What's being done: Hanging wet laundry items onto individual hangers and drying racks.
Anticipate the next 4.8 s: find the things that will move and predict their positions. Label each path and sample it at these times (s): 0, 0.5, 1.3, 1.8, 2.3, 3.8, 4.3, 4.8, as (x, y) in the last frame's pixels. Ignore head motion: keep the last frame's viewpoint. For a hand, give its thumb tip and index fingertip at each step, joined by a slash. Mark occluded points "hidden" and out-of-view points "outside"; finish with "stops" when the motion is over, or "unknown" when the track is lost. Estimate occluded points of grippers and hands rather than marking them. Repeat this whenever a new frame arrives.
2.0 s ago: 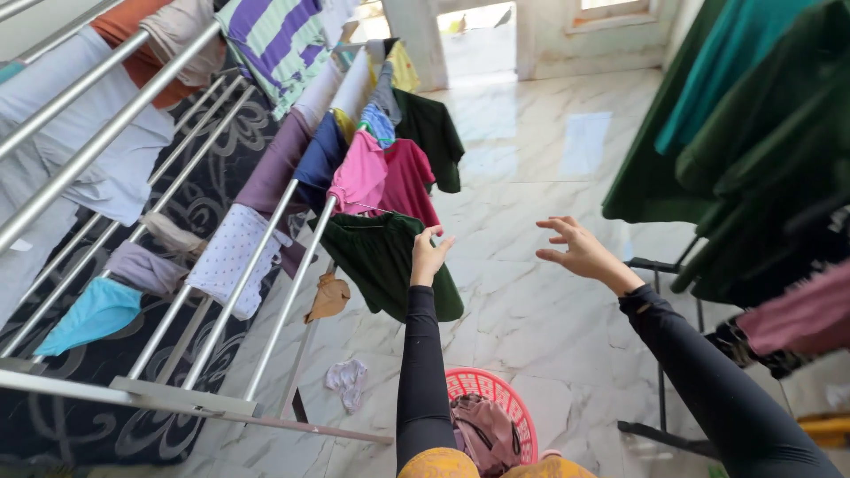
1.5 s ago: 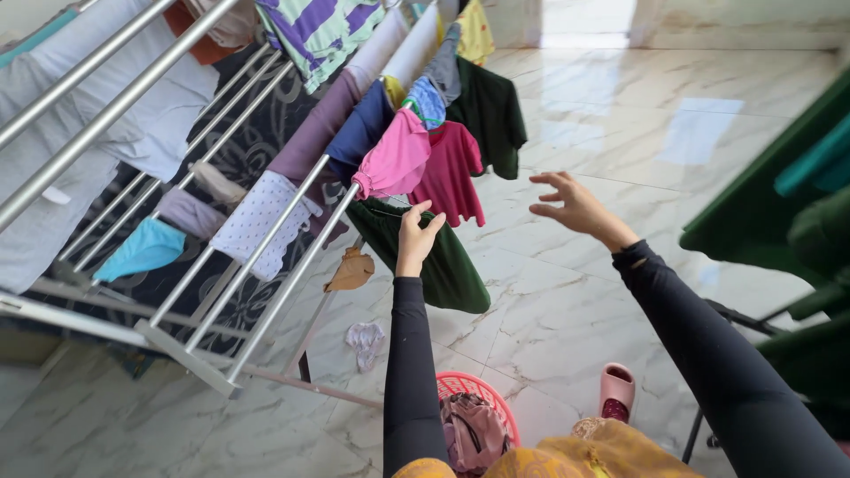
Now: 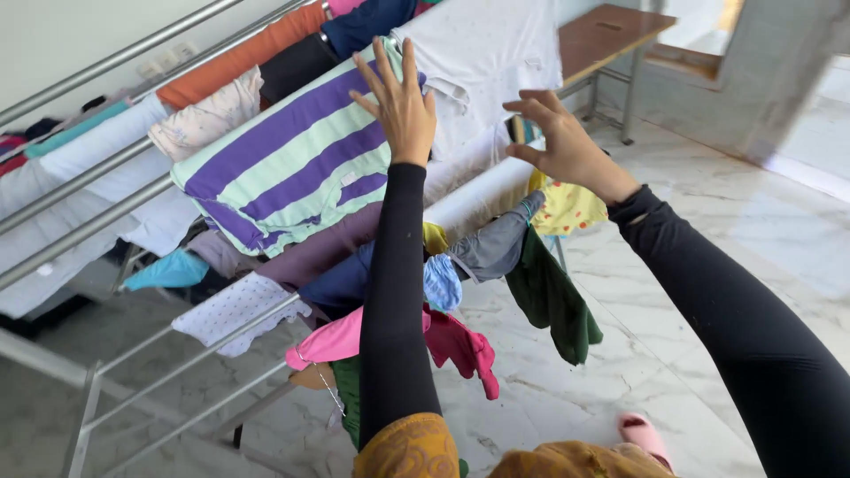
purple and mint striped shirt: (292, 153) (292, 153) (327, 137) (445, 325) (396, 459) outside stops
white shirt: (485, 66) (485, 66) (490, 67) (381, 168) (263, 437) outside hidden hidden
left hand: (430, 89)/(409, 38) (365, 69)/(354, 22) (334, 149)/(323, 154) (373, 226)/(285, 216) (277, 467)/(251, 465) outside (351, 257)/(325, 242) (454, 155)/(435, 135)
right hand: (509, 149)/(506, 104) (472, 68)/(457, 12) (413, 31)/(413, 26) (328, 173)/(329, 177) outside/(284, 451) (327, 381)/(301, 357) (417, 140)/(414, 112) (465, 19)/outside

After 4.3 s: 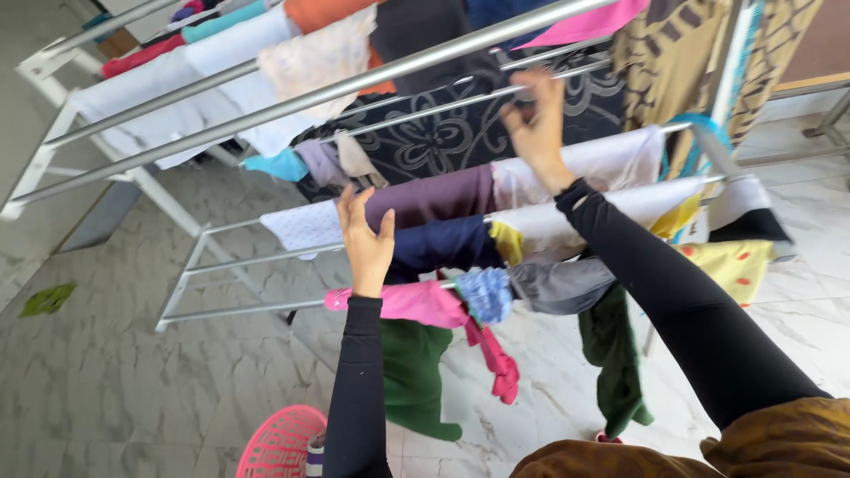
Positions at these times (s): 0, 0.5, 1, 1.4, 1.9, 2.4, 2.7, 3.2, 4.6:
teal garment: outside outside outside (671, 108) (522, 187) (478, 242) (493, 262) (374, 350) outside
small navy garment: (511, 13) (511, 13) (511, 13) (559, 67) (438, 179) (476, 221) (436, 230) (310, 317) (212, 461)
dark grey garment: (425, 40) (425, 40) (425, 40) (425, 40) (425, 40) (471, 76) (474, 184) (396, 298) (287, 458)
cream patterned garment: (319, 64) (319, 64) (319, 64) (319, 64) (319, 64) (319, 64) (319, 64) (345, 59) (205, 405)
left hand: (388, 213)/(369, 190) (531, 146)/(516, 118) (570, 118)/(546, 95) (545, 96)/(523, 88) (457, 163)/(443, 151) (468, 188)/(432, 143) (436, 204)/(421, 190) (317, 289)/(300, 289) (213, 467)/outside
right hand: (501, 114)/(507, 83) outside outside (598, 102)/(580, 96) (490, 80)/(512, 30) (473, 167)/(463, 162) (451, 134)/(444, 126) (355, 105)/(349, 90) (224, 436)/(209, 411)

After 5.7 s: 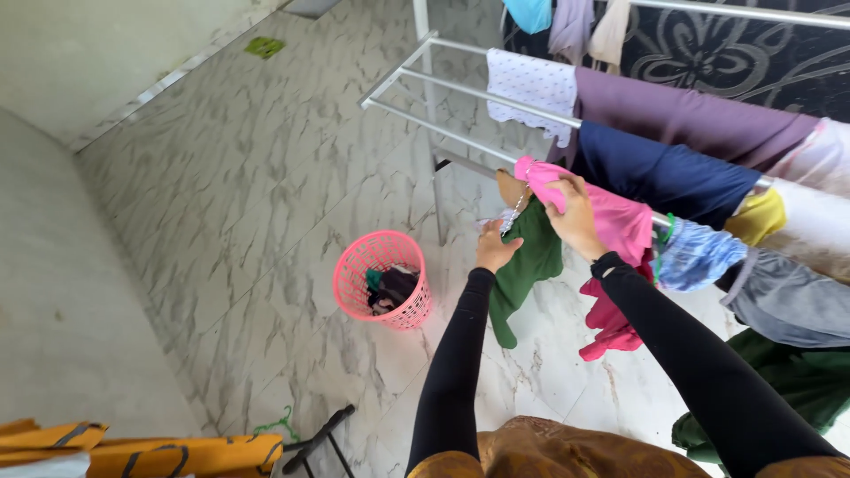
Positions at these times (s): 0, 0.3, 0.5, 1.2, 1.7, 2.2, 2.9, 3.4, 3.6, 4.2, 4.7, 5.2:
green elastic-waist shorts: (525, 266) (536, 243) (535, 250) (502, 278) (457, 275) (422, 305) (423, 365) (406, 359) (389, 378) (357, 365) (390, 354) (385, 318)
twisted wire hanger: (515, 212) (515, 201) (509, 213) (477, 200) (396, 194) (376, 248) (344, 313) (353, 218) (410, 205) (362, 333) (362, 312) (351, 221)
bright pink shorts: (604, 215) (568, 204) (571, 211) (563, 220) (560, 217) (597, 220) stops
left hand: (520, 241)/(501, 219) (520, 228)/(501, 212) (505, 234)/(503, 229) (458, 227)/(458, 222) (414, 228)/(415, 228) (424, 263)/(419, 259) (307, 292)/(297, 279) (273, 300)/(270, 299) (284, 302)/(280, 296) (320, 296)/(314, 286) (330, 287)/(323, 275) (293, 243)/(285, 230)
right hand: (547, 204)/(546, 186) (584, 202)/(577, 178) (587, 202)/(576, 181) (596, 198)/(600, 197) (573, 211)/(573, 200) (378, 240)/(376, 210) (370, 269)/(375, 270) (432, 238)/(426, 237) (454, 200)/(449, 195) (381, 284)/(373, 283) (390, 284)/(384, 283) (432, 228)/(434, 244)

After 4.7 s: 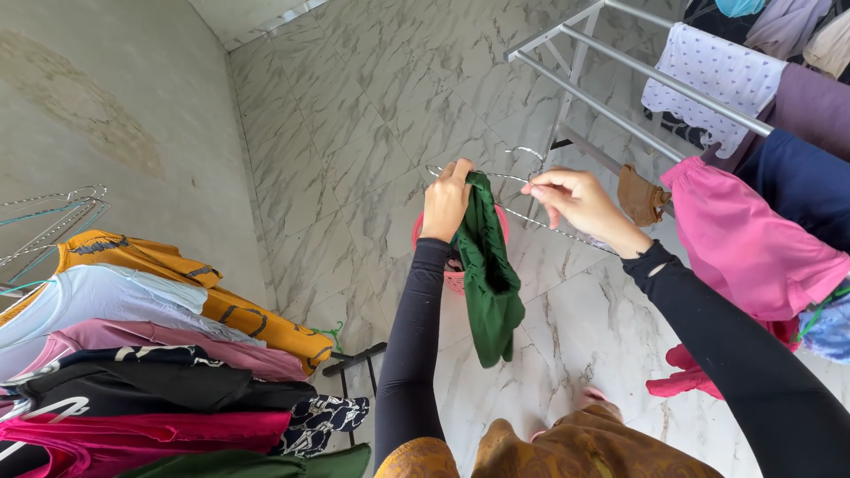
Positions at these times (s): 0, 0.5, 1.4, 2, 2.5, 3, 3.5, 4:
green elastic-waist shorts: (489, 272) (482, 262) (457, 223) (424, 164) (427, 173) (458, 210) (479, 229) (479, 229)
twisted wire hanger: (518, 197) (516, 138) (534, 103) (530, 95) stops
bright pink shorts: (750, 239) (750, 239) (750, 239) (750, 239) (750, 239) (750, 239) (750, 239) (711, 216)
left hand: (467, 184)/(467, 169) (441, 137)/(440, 122) (418, 119)/(416, 98) (387, 46)/(378, 16) (381, 88)/(371, 64) (427, 139)/(397, 141) (557, 150)/(557, 143) (685, 199)/(677, 177)
right hand: (537, 191)/(527, 190) (582, 160)/(575, 178) (529, 116)/(526, 121) (474, 157)/(493, 123) (441, 124)/(436, 121) (449, 127)/(445, 105) (612, 121)/(612, 101) (750, 186)/(764, 161)

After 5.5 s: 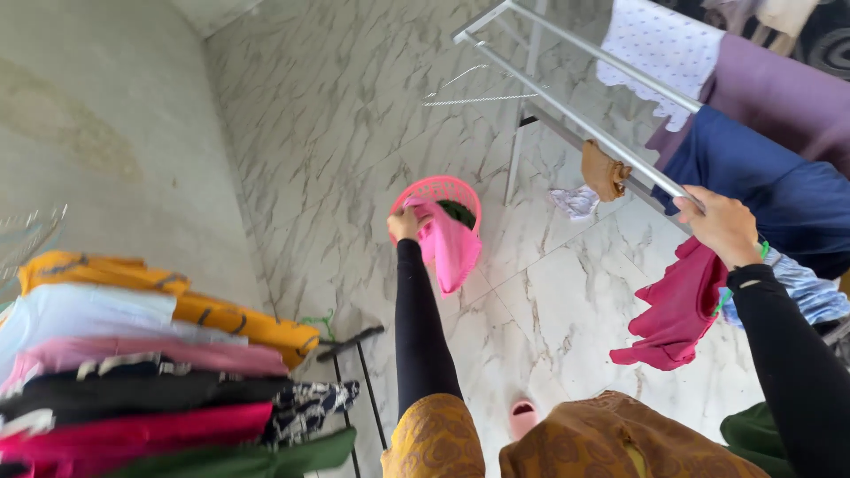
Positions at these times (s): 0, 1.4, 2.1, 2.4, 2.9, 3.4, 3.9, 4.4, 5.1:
navy blue pants: (757, 179) (753, 156) (622, 82) (527, 137) (476, 221) (477, 190) (475, 215) (460, 303) (383, 209)
white dotted cloth: (660, 56) (660, 56) (660, 56) (660, 56) (671, 48) outside (453, 162) (400, 243) (395, 208)
mauve pants: (784, 96) (784, 96) (784, 96) (784, 96) outside outside (683, 99) (501, 219) (422, 280)
left hand: (409, 204)/(414, 207) (700, 133)/(681, 101) (594, 60)/(574, 68) (522, 98)/(504, 93) (482, 172)/(465, 171) (483, 160)/(465, 161) (514, 168)/(475, 159) (380, 184)/(368, 190) (393, 208)/(372, 209)
right hand: (676, 199)/(680, 190) (767, 96)/(770, 94) (749, 32)/(753, 17) (737, 33)/outside (736, 31)/(735, 34) outside (505, 151)/(494, 148) (530, 209)/(524, 187) (388, 236)/(393, 208)

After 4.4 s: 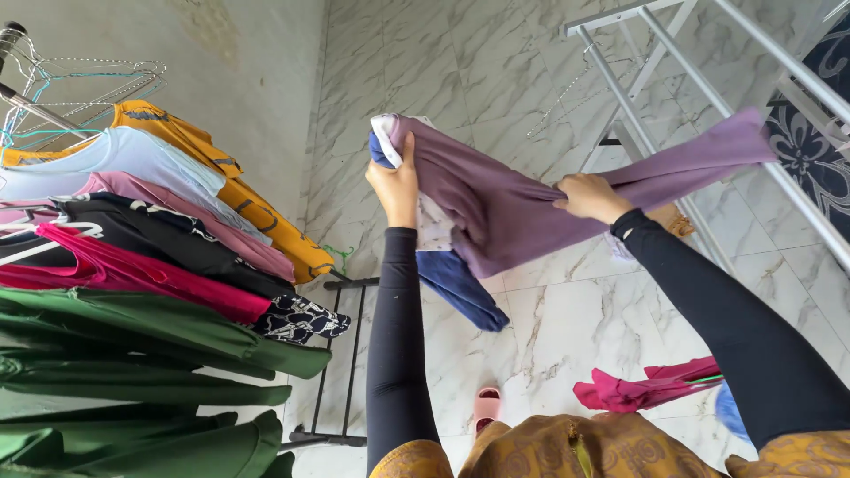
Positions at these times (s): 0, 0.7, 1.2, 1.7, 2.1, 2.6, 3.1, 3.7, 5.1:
navy blue pants: (452, 276) (426, 169) (450, 137) (466, 199) stops
white dotted cloth: (418, 199) (431, 169) (466, 131) (494, 186) (494, 186) (494, 186) (494, 186) (494, 186) hidden
mauve pants: (518, 212) (434, 248) (481, 172) (505, 207) stops
small tan garment: (675, 222) (675, 222) (675, 222) (675, 222) (675, 222) (678, 222) (675, 225) (521, 112) (493, 219)
left hand: (413, 133)/(402, 135) (425, 165)/(407, 160) (413, 166)/(399, 149) (533, 177)/(528, 156) (593, 212)/(592, 190) (544, 197)/(541, 182) (505, 210)/(499, 198) (490, 188)/(480, 174) (690, 373)/(690, 345)
right hand: (552, 216)/(557, 193) (411, 189)/(426, 166) (459, 127)/(483, 116) (564, 196)/(577, 185) (632, 251)/(647, 247) (656, 250)/(671, 239) (655, 244)/(676, 242) (537, 122)/(539, 109) (748, 322)/(753, 299)

